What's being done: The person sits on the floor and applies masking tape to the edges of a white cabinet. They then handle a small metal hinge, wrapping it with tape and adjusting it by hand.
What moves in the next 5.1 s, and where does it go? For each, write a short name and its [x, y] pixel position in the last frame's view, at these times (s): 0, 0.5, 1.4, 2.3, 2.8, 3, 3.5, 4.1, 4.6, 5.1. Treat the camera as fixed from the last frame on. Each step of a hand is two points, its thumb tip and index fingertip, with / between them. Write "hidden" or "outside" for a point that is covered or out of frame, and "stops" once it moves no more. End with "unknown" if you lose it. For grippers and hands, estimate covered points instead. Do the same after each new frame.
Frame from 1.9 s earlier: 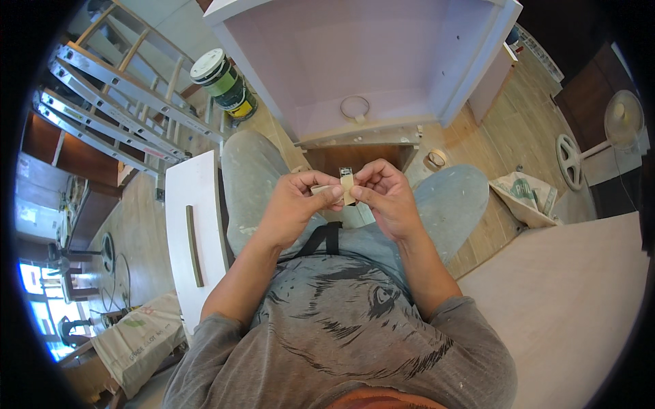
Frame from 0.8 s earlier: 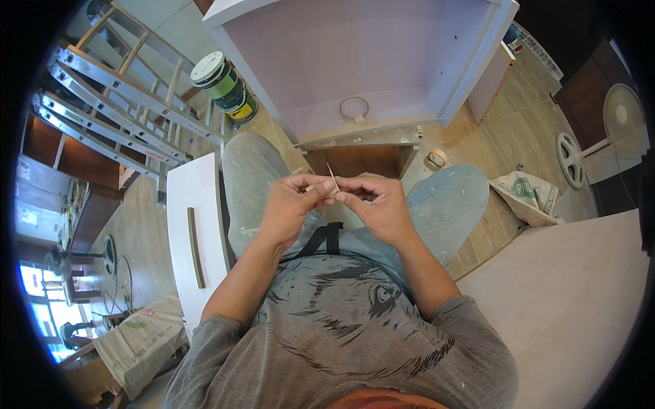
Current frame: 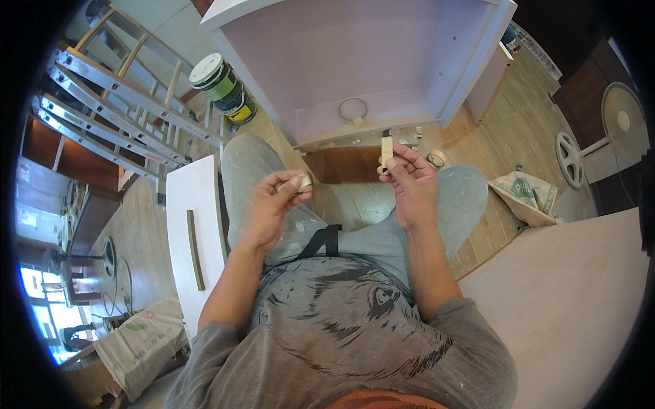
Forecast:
small metal blade wrapped in masking tape: [387, 150] [352, 165] [357, 192] [357, 206] [338, 208] [349, 198] [504, 192] [591, 189] [595, 209] [374, 111]
crumpled scrap of masking tape: [303, 182] [303, 190] [312, 194] [329, 197] [310, 187] [318, 195] [489, 178] [585, 172] hidden hidden
left hand: [298, 179]/[303, 175] [303, 190]/[312, 181] [320, 195]/[320, 182] [317, 192]/[328, 194] [304, 189]/[307, 183] [309, 190]/[318, 193] [302, 184]/[311, 211] [327, 191]/[318, 206] [358, 187]/[350, 195] [369, 131]/[361, 117]
right hand: [380, 165]/[380, 150] [360, 174]/[359, 157] [330, 194]/[332, 192] [341, 200]/[332, 188] [326, 205]/[319, 188] [325, 205]/[324, 187] [372, 180]/[373, 187] [581, 178]/[586, 177] [588, 199]/[590, 195] [375, 107]/[353, 81]

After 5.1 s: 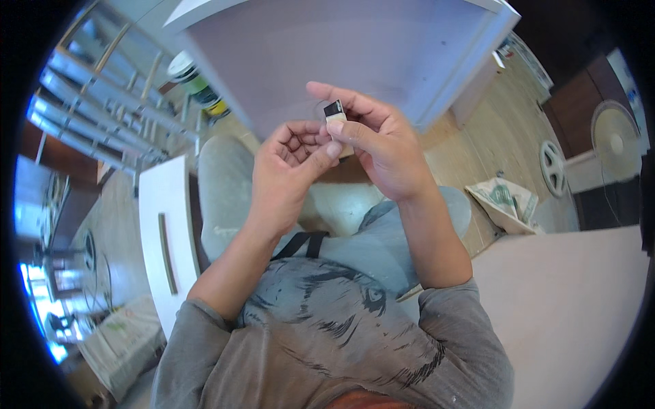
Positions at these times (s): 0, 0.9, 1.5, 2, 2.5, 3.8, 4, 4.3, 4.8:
small metal blade wrapped in masking tape: [338, 125] [269, 184] [281, 178] [268, 171] [278, 175] [280, 184] [278, 180] [270, 169] [265, 188]
left hand: [331, 147]/[325, 129] [270, 201]/[268, 195] [283, 192]/[276, 191] [270, 186]/[268, 182] [276, 190]/[278, 186] [273, 195]/[278, 183] [280, 190]/[279, 179] [269, 181]/[270, 173] [248, 194]/[265, 172]
right hand: [336, 123]/[316, 91] [280, 181]/[268, 147] [283, 176]/[282, 144] [284, 176]/[286, 133] [287, 175]/[282, 135] [284, 178]/[274, 146] [286, 175]/[277, 144] [286, 164]/[281, 136] [293, 164]/[280, 139]

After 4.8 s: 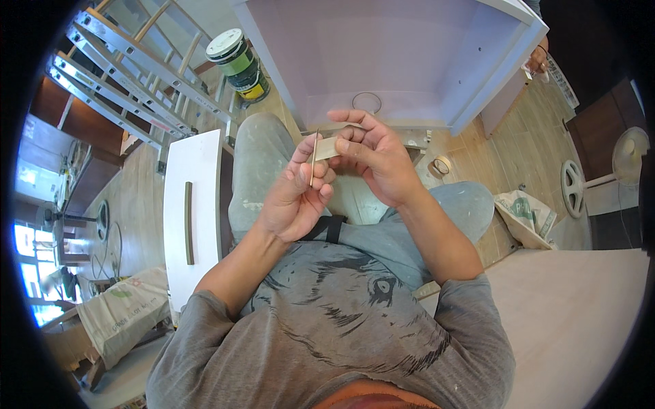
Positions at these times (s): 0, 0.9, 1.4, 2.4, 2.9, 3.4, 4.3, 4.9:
small metal blade wrapped in masking tape: [313, 160] [323, 153] [326, 153] [314, 137] [313, 137] [324, 142] [328, 155] [306, 136]
left hand: [298, 162]/[315, 145] [327, 166]/[326, 157] [311, 167]/[317, 164] [301, 148]/[301, 149] [294, 144]/[299, 148] [302, 149]/[309, 151] [317, 157]/[330, 161] [284, 135]/[297, 142]
right hand: [344, 140]/[332, 117] [336, 154]/[338, 154] [342, 149]/[338, 149] [340, 144]/[335, 144] [345, 146]/[341, 149] [344, 175]/[331, 108] [340, 156]/[338, 156] [331, 150]/[336, 155]

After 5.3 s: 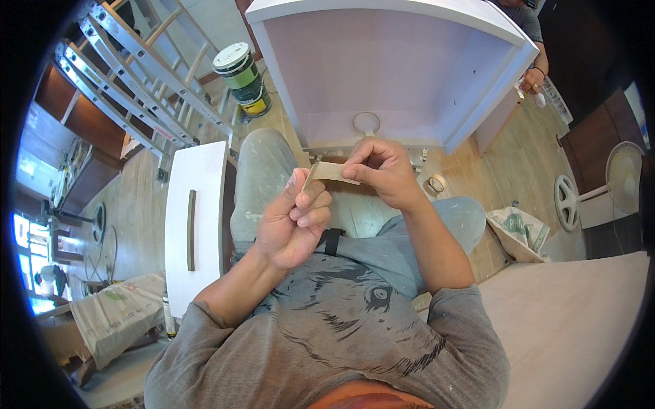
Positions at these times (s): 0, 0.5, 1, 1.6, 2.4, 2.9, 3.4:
small metal blade wrapped in masking tape: [311, 175] [328, 178] [305, 159] [327, 169] [334, 174] [317, 172] [325, 180]
left hand: [289, 168]/[303, 172] [316, 176]/[313, 182] [299, 166]/[290, 174] [319, 179]/[311, 172] [330, 186]/[332, 178] [308, 166]/[316, 167] [308, 171]/[323, 173]
right hand: [345, 172]/[354, 168] [354, 184]/[352, 174] [347, 184]/[342, 175] [331, 184]/[331, 171] [340, 180]/[341, 178] [336, 178]/[337, 177] [349, 186]/[333, 179]

